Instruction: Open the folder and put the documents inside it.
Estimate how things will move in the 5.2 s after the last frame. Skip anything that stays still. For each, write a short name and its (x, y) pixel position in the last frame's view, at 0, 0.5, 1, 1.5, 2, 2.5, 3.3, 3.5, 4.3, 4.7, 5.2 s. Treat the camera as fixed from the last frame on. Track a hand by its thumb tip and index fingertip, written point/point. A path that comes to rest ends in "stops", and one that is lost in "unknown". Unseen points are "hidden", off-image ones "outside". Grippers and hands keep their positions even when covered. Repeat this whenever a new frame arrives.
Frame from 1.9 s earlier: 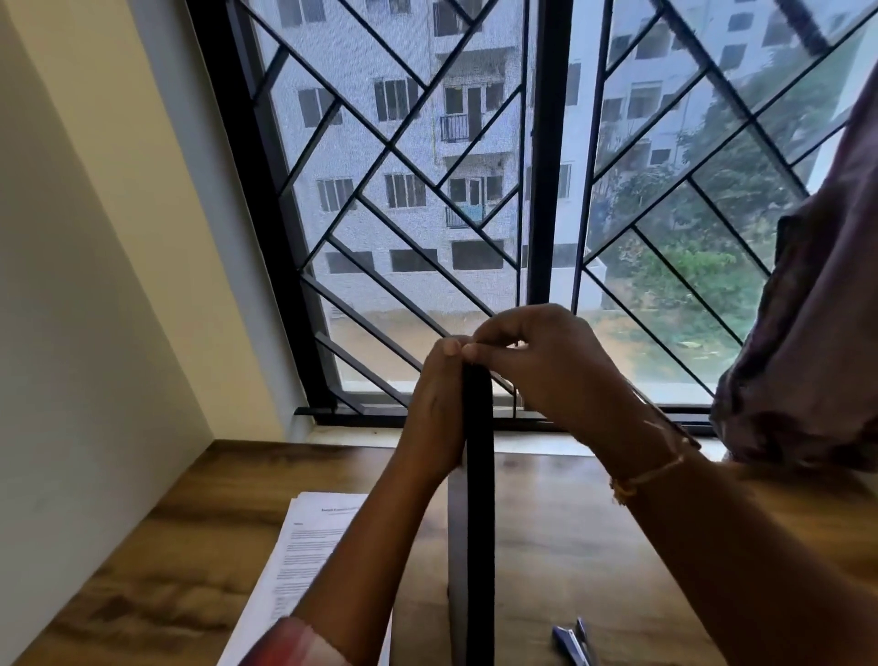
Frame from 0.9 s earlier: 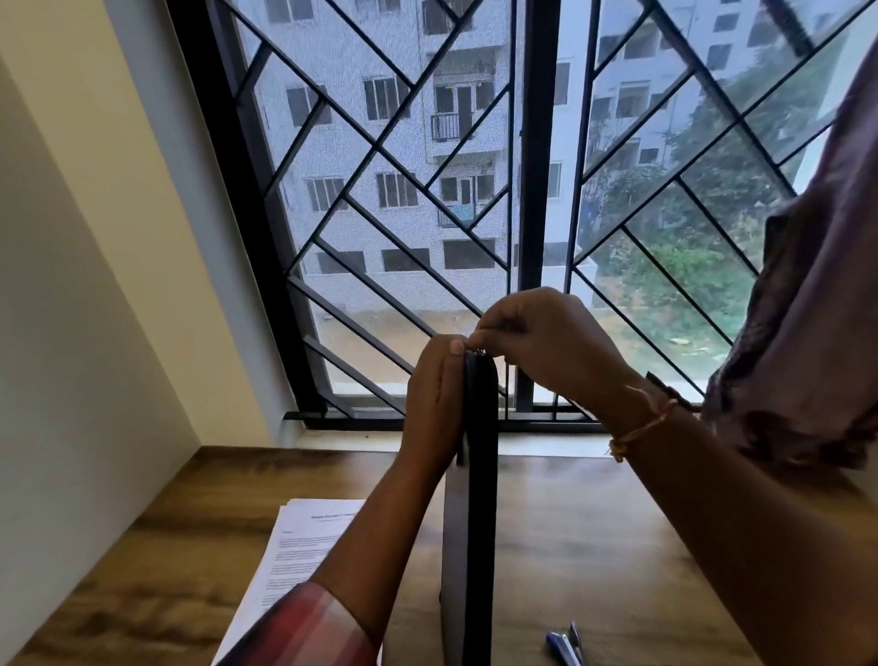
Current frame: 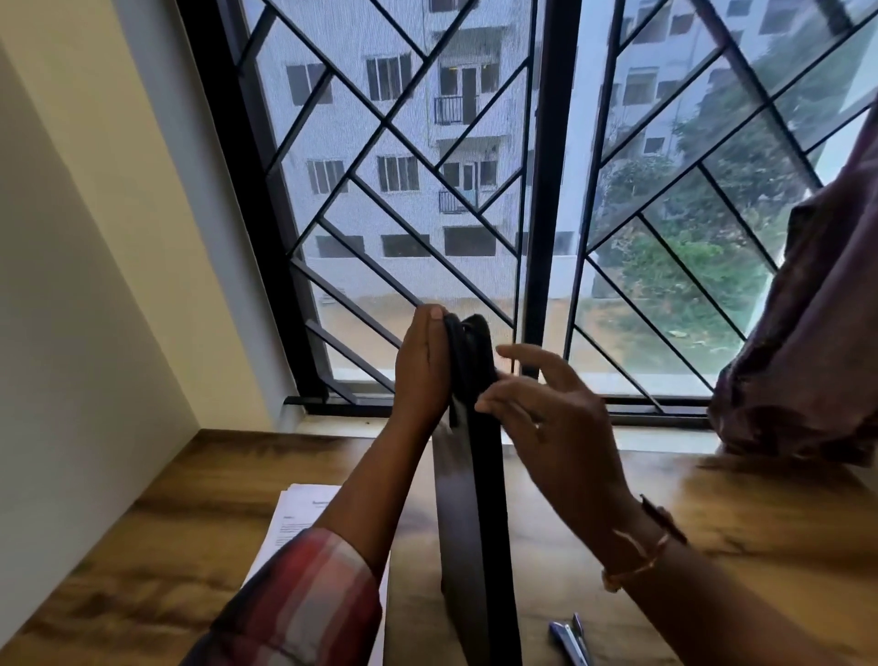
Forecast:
black zippered folder: (477, 494) (475, 496) (466, 479) (463, 528) (472, 541) (496, 547) (502, 528) (490, 528) (447, 565) stops
left hand: (436, 310)/(450, 330) (494, 356)/(460, 311) (486, 391)/(461, 358) (457, 458)/(459, 436) (466, 461)/(450, 440) (495, 480)/(462, 446) (477, 484)/(466, 448) (419, 522)/(419, 459) (286, 600)/(276, 570) (335, 587)/(311, 572) (342, 541)/(311, 576)
right hand: (491, 410)/(488, 408) (485, 438)/(475, 430) (479, 539)/(472, 543) (483, 577)/(473, 566) (503, 605)/(499, 596) (535, 661)/outside (549, 510)/(538, 486) (554, 513)/(552, 460) (570, 570)/(618, 530) (472, 584)/(489, 529) (398, 629)/(414, 569)

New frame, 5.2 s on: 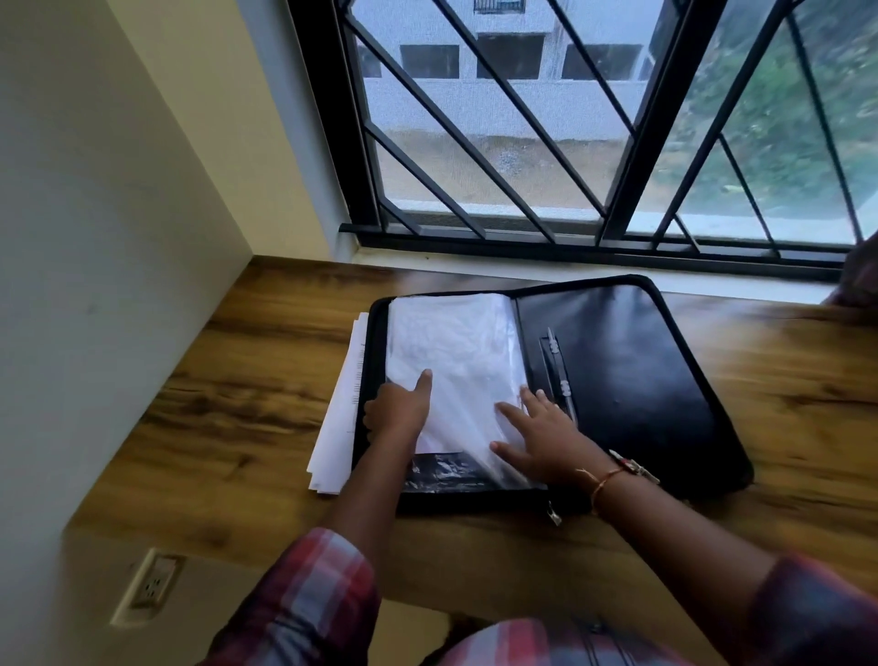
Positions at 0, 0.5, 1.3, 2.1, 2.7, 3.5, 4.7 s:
black zippered folder: (530, 391) (534, 390) (561, 388) (552, 391) (571, 387) (527, 385) (522, 388)
left hand: (429, 366)/(396, 395) (456, 368)/(437, 372) (653, 389)/(624, 383) (629, 441)/(618, 439) (520, 409)/(531, 411) (375, 408)/(399, 413) (404, 414)/(404, 394)
right hand: (490, 442)/(499, 395) (521, 396)/(527, 374) (674, 382)/(658, 387) (688, 421)/(678, 424) (683, 413)/(686, 395) (551, 370)/(561, 349) (490, 301)/(491, 294)

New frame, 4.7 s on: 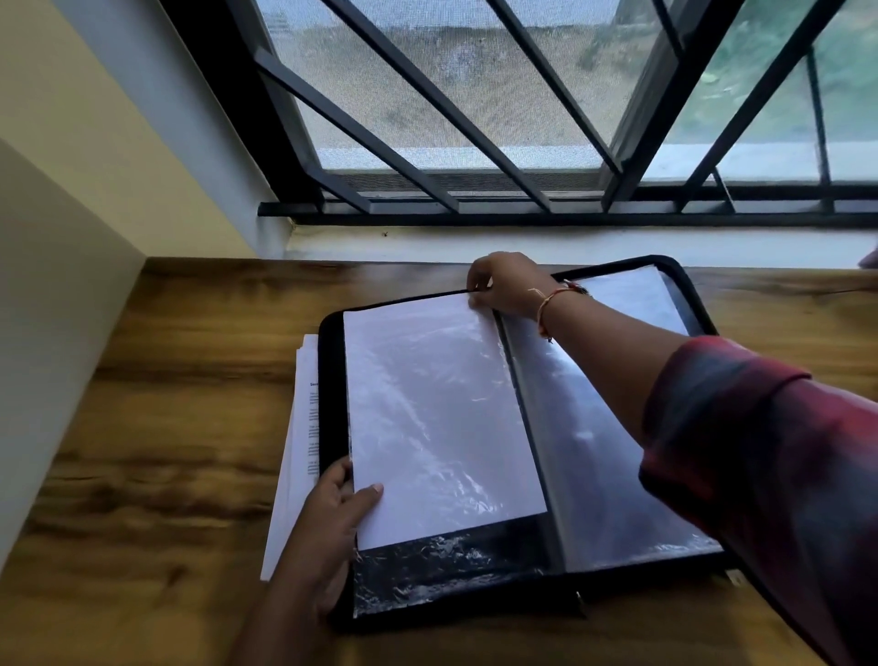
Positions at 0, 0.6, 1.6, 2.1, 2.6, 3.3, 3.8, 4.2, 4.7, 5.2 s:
black zippered folder: (525, 426) (526, 432) (524, 421) (528, 434) (530, 458) (529, 460) (526, 448) stops
printed document with title: (302, 439) (302, 439) (302, 439) (302, 439) (302, 439) (319, 462) (300, 486) (317, 475) (315, 463) (282, 481)
left hand: (379, 485)/(375, 457) (382, 478)/(374, 454) (369, 490)/(327, 461) (345, 467)/(344, 475) (312, 465)/(331, 443) (322, 474)/(284, 457) (289, 428)/(274, 429) (308, 361)/(300, 332) (313, 361)/(312, 361) (216, 352)/(220, 352)
right hand: (473, 303)/(473, 291) (454, 309)/(456, 299) (395, 440)/(395, 391) (372, 576)/(361, 461) (360, 660)/(325, 515) (358, 646)/(329, 522) (355, 629)/(320, 523) (356, 632)/(325, 521) (347, 629)/(339, 507) (378, 497)/(399, 425)

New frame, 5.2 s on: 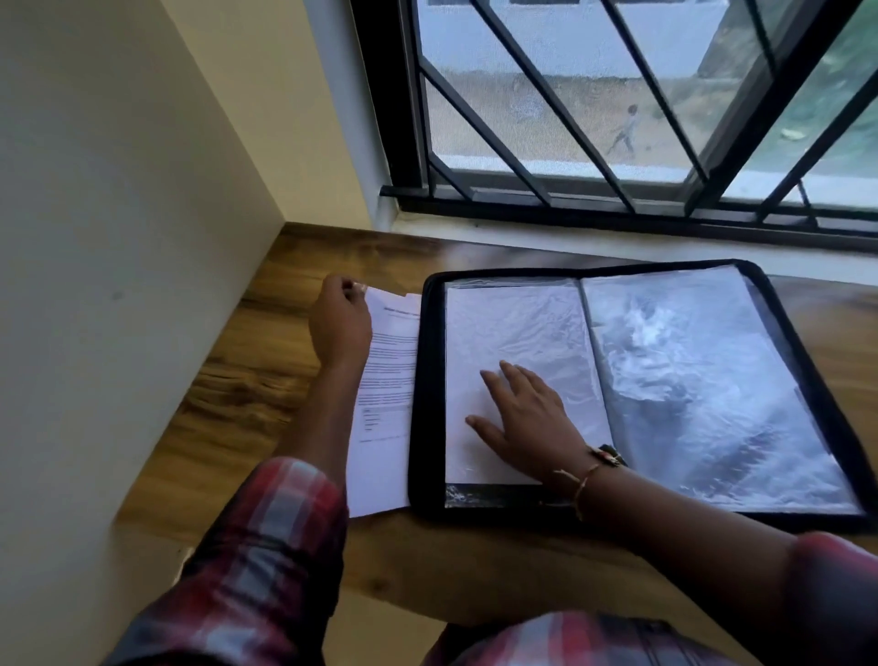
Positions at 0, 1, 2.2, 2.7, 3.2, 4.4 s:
black zippered folder: (604, 391) (598, 417) (487, 441) (470, 404) (360, 341) (339, 359)
printed document with title: (384, 398) (688, 332) (714, 397) (677, 385) (535, 405) (364, 424)
stack of printed papers: (391, 419) (391, 419) (391, 419) (391, 419) (391, 419) (478, 424)
left hand: (354, 282)/(354, 285) (741, 521)/(718, 468) (529, 603)/(548, 576) (477, 522)/(468, 494) (262, 439)/(267, 414) (383, 477)/(403, 431)
right hand: (468, 414)/(486, 367) (752, 292)/(737, 282) (770, 358)/(738, 340) (728, 364)/(705, 344) (602, 402)/(587, 389) (467, 403)/(529, 379)

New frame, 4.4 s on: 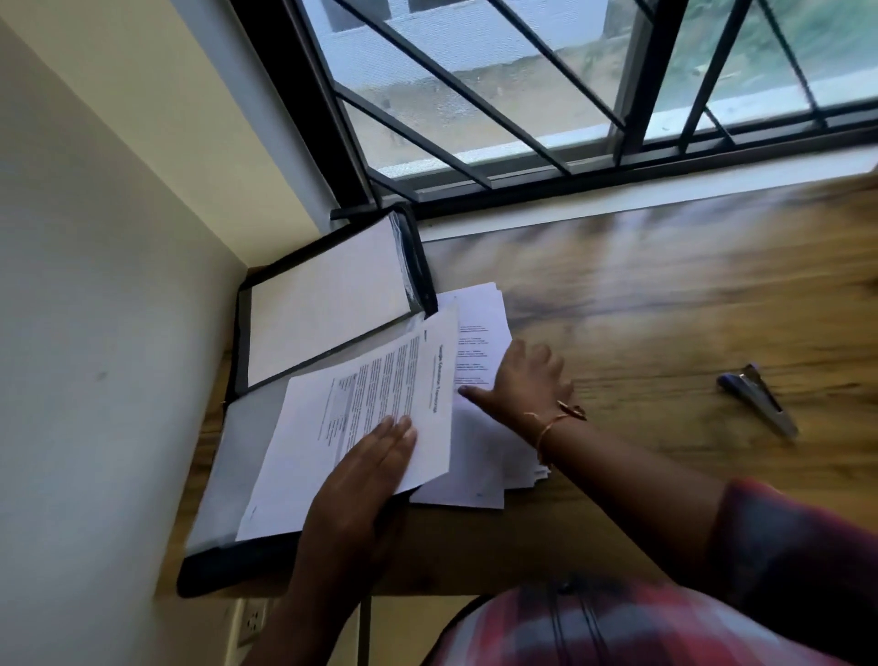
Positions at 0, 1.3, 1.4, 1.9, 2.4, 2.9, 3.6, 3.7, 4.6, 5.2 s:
printed document with title: (364, 419) (383, 438) (396, 444) (446, 447) (468, 456) (566, 324) (605, 308) (606, 310) (581, 332) (579, 333)
stack of printed papers: (477, 405) (544, 379) (570, 379) (671, 363) (753, 373) stops
left hand: (398, 470)/(405, 423) (438, 508)/(441, 462) (450, 510)/(453, 469) (505, 512)/(509, 471) (535, 498)/(523, 467) (503, 446)/(479, 432) (482, 426)/(487, 438) (476, 429)/(484, 439) (489, 431)/(490, 423) (504, 466)/(498, 451)
right hand: (462, 387)/(514, 351) (470, 422)/(465, 410) (486, 428)/(482, 403) (562, 431)/(544, 387) (553, 376)/(549, 399) (639, 289)/(614, 276) (687, 270)/(664, 268) (683, 277)/(668, 277) (646, 301)/(632, 297) (640, 295)/(623, 289)

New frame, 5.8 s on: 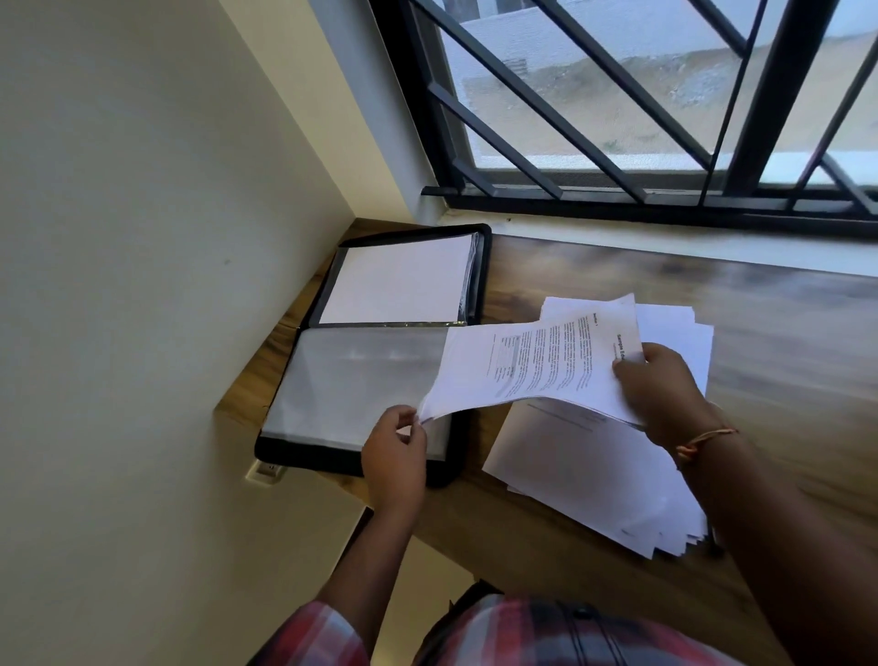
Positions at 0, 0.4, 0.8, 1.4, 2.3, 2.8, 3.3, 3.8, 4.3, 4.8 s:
printed document with title: (538, 364) (527, 374) (517, 371) (505, 356) (432, 375) (354, 372) (324, 347) (341, 259) (366, 276) (382, 283)
stack of printed papers: (604, 442) (604, 442) (604, 442) (604, 442) (604, 442) (604, 442) (604, 442) (604, 442) (604, 442) (577, 399)
left hand: (415, 421)/(414, 411) (404, 426)/(396, 418) (419, 426)/(409, 429) (414, 418)/(404, 420) (422, 423)/(414, 425) (420, 420)/(415, 423) (401, 362)/(394, 365) (432, 289)/(433, 270) (444, 330)/(438, 304) (549, 404)/(528, 385)
right hand: (623, 364)/(612, 353) (611, 372)/(603, 360) (591, 373)/(584, 359) (590, 367)/(580, 353) (528, 371)/(518, 366) (457, 375)/(448, 367) (438, 364)/(450, 348) (448, 341)/(446, 312) (511, 347)/(529, 320) (578, 417)/(598, 395)

